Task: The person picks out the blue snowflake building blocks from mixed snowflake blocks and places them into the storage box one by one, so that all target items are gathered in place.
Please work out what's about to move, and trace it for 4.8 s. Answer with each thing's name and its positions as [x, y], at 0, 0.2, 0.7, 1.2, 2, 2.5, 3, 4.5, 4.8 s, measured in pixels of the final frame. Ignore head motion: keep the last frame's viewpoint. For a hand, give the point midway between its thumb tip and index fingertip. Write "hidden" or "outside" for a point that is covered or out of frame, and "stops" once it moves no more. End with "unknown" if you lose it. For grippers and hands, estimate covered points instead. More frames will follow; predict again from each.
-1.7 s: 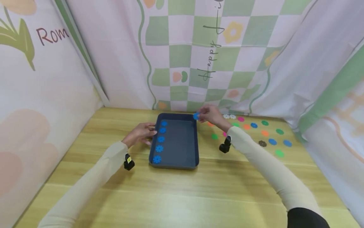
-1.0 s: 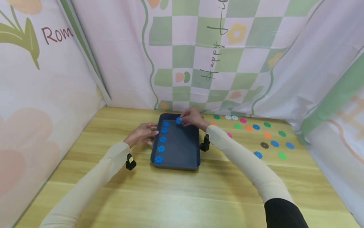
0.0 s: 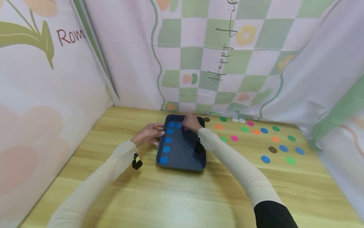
blue snowflake block: [266, 159] [266, 159] [266, 159] [266, 159] [266, 159] [264, 159] [260, 160] [182, 131] [179, 132]
right hand: [192, 125] [193, 124] [196, 118] [222, 118] [259, 139] [269, 158] [263, 157] [191, 130] [189, 132]

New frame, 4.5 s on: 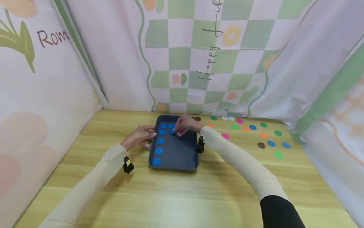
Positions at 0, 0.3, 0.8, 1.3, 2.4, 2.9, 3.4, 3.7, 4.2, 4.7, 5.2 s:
blue snowflake block: [253, 127] [253, 127] [253, 127] [253, 127] [253, 127] [252, 127] [249, 121] [226, 120] [197, 124] [177, 134] [171, 140]
right hand: [182, 130] [181, 132] [180, 132] [195, 119] [262, 124] [262, 129] [258, 121] [237, 120] [206, 123] [187, 132] [181, 139]

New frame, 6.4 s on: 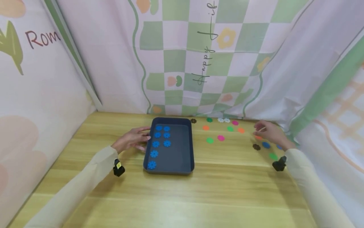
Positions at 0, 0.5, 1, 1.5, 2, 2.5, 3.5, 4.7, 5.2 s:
blue snowflake block: [266, 145] [266, 145] [265, 145] [262, 140] [222, 132] [182, 140] [166, 153] stops
right hand: [261, 130] [273, 142] [274, 144] [271, 139] [231, 131] [191, 138] [180, 145] [287, 139] [284, 145]

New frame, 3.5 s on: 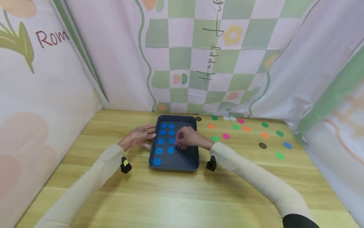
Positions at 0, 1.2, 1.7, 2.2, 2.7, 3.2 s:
blue snowflake block: [288, 145] [288, 145] [283, 143] [259, 134] [196, 139] [172, 159]
right hand: [184, 143] [295, 138] [292, 145] [267, 133] [205, 137] [182, 154]

